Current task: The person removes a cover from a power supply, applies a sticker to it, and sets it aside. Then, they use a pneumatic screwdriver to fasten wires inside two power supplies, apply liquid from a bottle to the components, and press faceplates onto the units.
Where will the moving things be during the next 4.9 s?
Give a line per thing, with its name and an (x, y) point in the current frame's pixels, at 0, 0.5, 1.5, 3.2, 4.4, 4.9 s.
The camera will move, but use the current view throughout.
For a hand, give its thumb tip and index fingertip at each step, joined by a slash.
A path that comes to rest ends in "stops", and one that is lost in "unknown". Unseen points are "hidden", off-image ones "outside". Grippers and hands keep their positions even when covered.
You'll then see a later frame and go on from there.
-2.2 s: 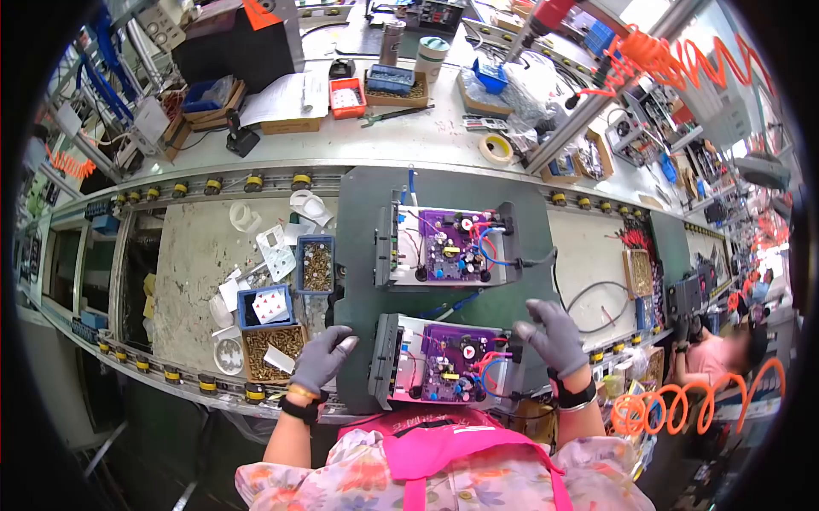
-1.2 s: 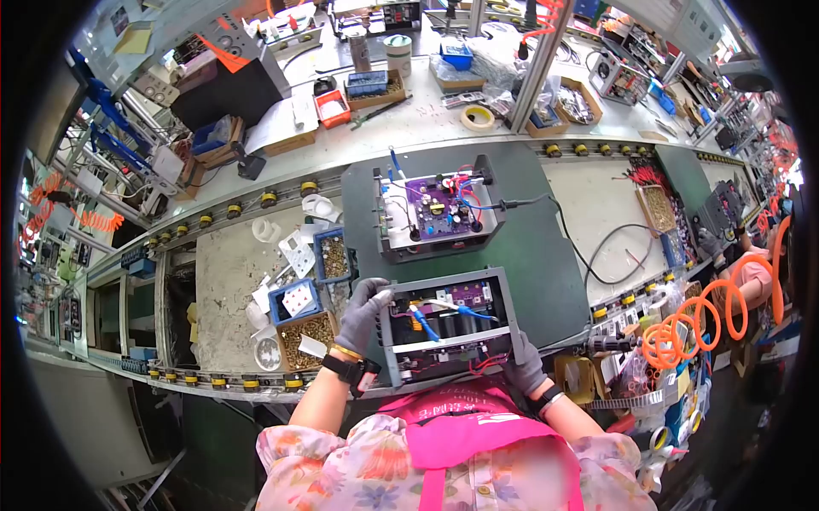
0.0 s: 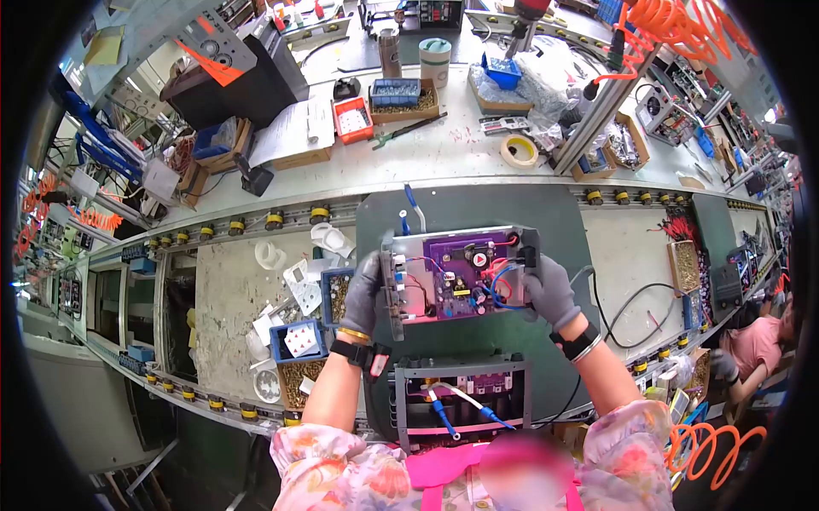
pneumatic screwdriver with orange coiled hose: hidden hidden hidden hidden (675, 422) outside
left hand: (371, 260)/(388, 255) (361, 287)/(367, 274) (302, 389)/(290, 380) (263, 390)/(264, 390) (267, 382)/(266, 382) (248, 399)/(247, 394)
right hand: (528, 274)/(525, 258) (509, 314)/(511, 297) (567, 383)/(567, 368) (624, 405)/(619, 408) (675, 402)/(688, 394) (660, 505)/(696, 471)

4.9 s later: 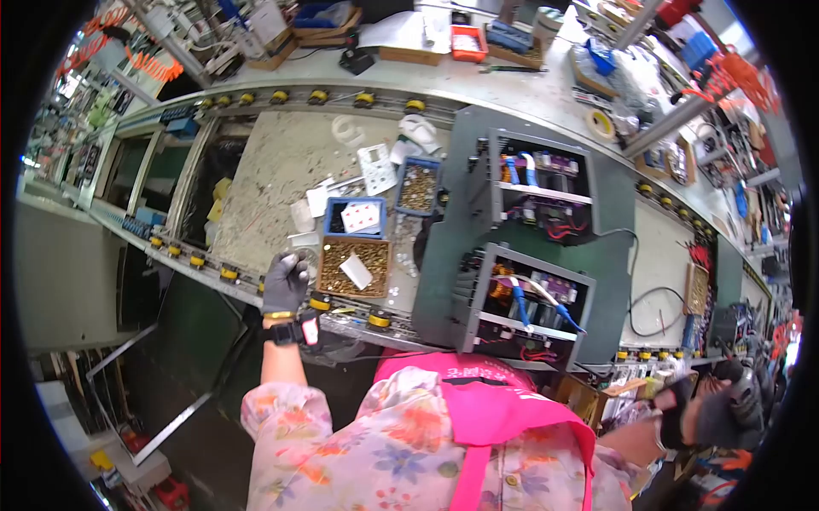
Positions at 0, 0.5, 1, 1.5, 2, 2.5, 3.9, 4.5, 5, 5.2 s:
pneumatic screwdriver with orange coiled hose: (745, 397) (647, 389) (629, 381) (614, 383) (597, 358) (555, 331) (622, 159) (576, 134) (576, 135) (562, 138)
left hand: (292, 258)/(293, 252) (489, 335)/(497, 349) (503, 334)/(509, 355) (488, 315)/(498, 340) (469, 311)/(477, 301) (479, 329)/(487, 305) (472, 167)/(478, 179) (481, 159)/(493, 178) (501, 199)/(490, 165) (504, 200)/(502, 176)
right hand: (728, 388)/(749, 360) (644, 395)/(678, 334) (614, 394)/(646, 326) (582, 398)/(633, 337) (561, 363)/(603, 306) (514, 336)/(537, 282) (620, 157)/(626, 78) (563, 137)/(568, 87) (551, 130)/(562, 91) (535, 138)/(545, 102)

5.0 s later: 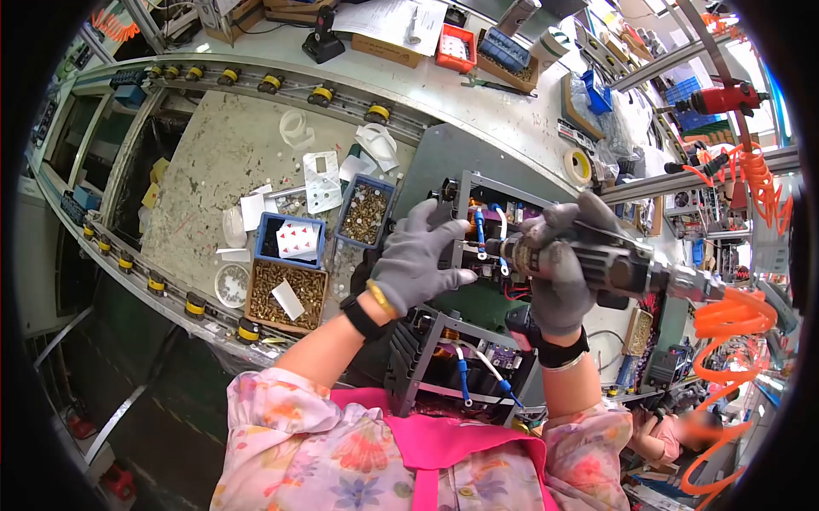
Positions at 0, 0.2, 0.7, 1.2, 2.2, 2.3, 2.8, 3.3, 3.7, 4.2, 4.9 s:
pneumatic screwdriver with orange coiled hose: (589, 266) (566, 251) (553, 242) (538, 230) (634, 416) (633, 420) (619, 432) (617, 434) (617, 445) (608, 477) (604, 507)
small white paper sheet: (288, 299) (288, 299) (288, 299) (288, 299) hidden hidden (274, 240) (283, 233) stops
left hand: (463, 271)/(458, 227) (466, 267)/(469, 238) (464, 264)/(468, 238) (464, 265)/(464, 235) (306, 307)/(290, 281) (298, 310)/(282, 285) (271, 258)/(273, 253) (306, 309)/(290, 283) (283, 290)/(283, 286) (255, 295)/(262, 283) (351, 368)/(357, 363)
right hand: (560, 252)/(589, 194) (533, 244)/(558, 192) (515, 233)/(535, 187) (495, 228)/(510, 186) (641, 421)/(675, 369) (637, 426)/(670, 376) (626, 435)/(659, 386) (623, 439)/(656, 391) (620, 449)/(656, 407) (609, 477)/(648, 440) outside/(640, 480)

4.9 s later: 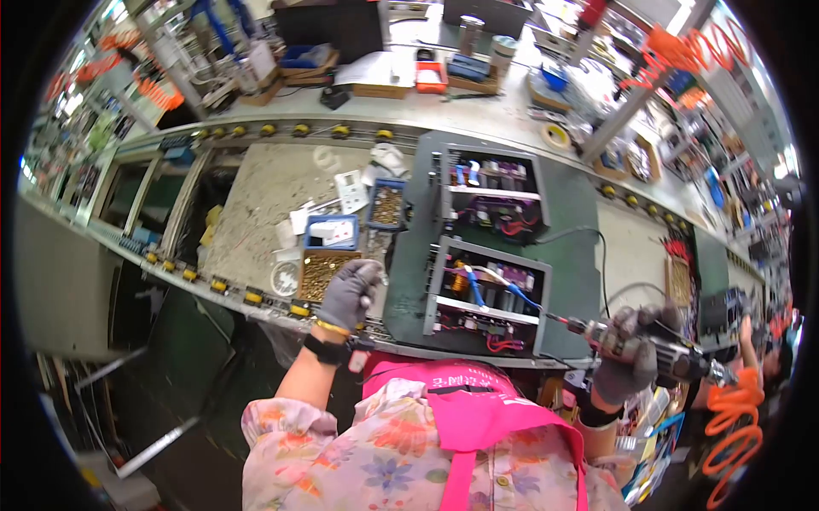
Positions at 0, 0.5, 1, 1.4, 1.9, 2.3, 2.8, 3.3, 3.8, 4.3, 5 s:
pneumatic screwdriver with orange coiled hose: (646, 350) (647, 374) (639, 376) (666, 346) (643, 310) (615, 290) (586, 276) (574, 274) (571, 271) (565, 268) (631, 276)
left hand: (372, 269)/(378, 270) (517, 313)/(523, 335) (534, 310)/(533, 339) (540, 297)/(541, 273) (535, 280)/(516, 281) (525, 287)/(509, 285) (511, 285)/(514, 271) (518, 267)/(514, 263) (512, 267)/(507, 263) (489, 258)/(490, 252) (504, 255)/(510, 271)
right hand: (646, 352)/(671, 300) (626, 376)/(662, 328) (625, 370)/(661, 334) (665, 338)/(689, 308) (625, 296)/(655, 273) (592, 275)/(621, 252) (557, 266)/(581, 244) (541, 265)/(562, 246) (536, 265)/(557, 241) (532, 263)/(550, 239) (595, 262)/(626, 228)

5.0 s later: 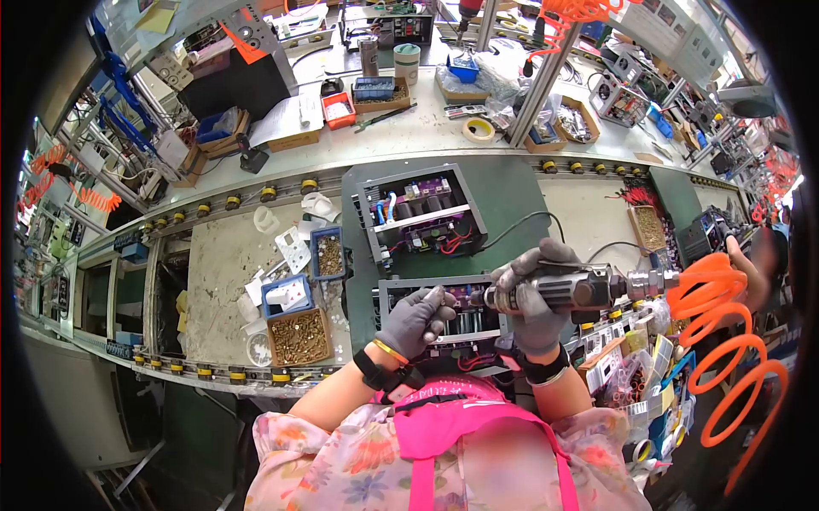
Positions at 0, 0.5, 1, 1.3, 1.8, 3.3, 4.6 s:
pneumatic screwdriver with orange coiled hose: (563, 291) (563, 308) (570, 300) (555, 296) (524, 275) (507, 268) (485, 82)
left hand: (437, 289)/(448, 301) (452, 288)/(466, 303) (424, 323)/(431, 308) (444, 302)/(438, 295) (442, 301)/(438, 295) (414, 265)/(422, 255) (389, 124)/(405, 137)
right hand: (518, 288)/(546, 241) (524, 306)/(553, 257) (532, 292)/(562, 252) (519, 288)/(547, 250) (485, 278)/(503, 243) (471, 272)/(483, 233) (470, 80)/(476, 47)

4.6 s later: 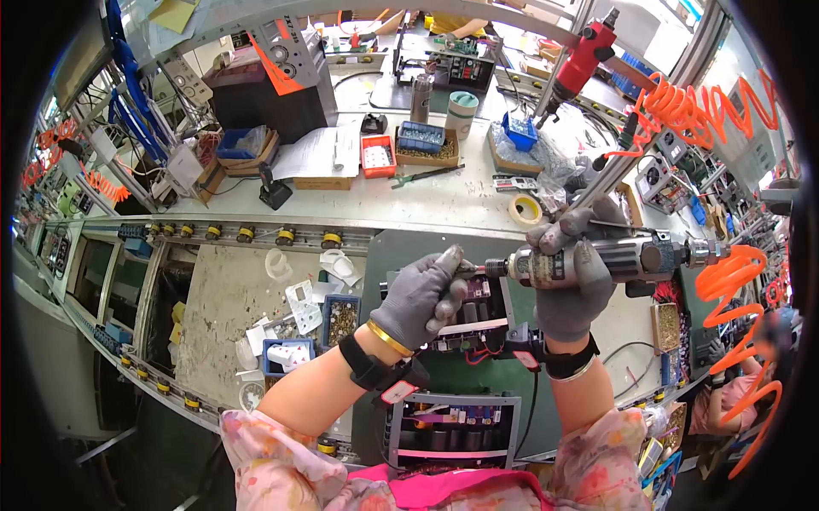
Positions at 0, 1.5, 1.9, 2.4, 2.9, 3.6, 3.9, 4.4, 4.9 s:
pneumatic screwdriver with orange coiled hose: (599, 261) (577, 261) (551, 257) (541, 249) (519, 256) (519, 246) (550, 246) (572, 284) (564, 299)
left hand: (450, 248)/(467, 270) (485, 279)/(470, 288) (479, 294)/(465, 287) (467, 290)/(468, 272) (463, 272)/(460, 272) (442, 266)/(445, 258) (424, 289)/(434, 289) (449, 292)/(463, 308) (452, 289)/(466, 309)
right hand: (584, 254)/(599, 195) (555, 252)/(578, 217) (516, 256)/(532, 228) (505, 253)/(518, 228) (487, 261)/(497, 242) (485, 257)/(495, 232) (508, 249)/(521, 216) (554, 283)/(566, 235) (545, 297)/(562, 249)

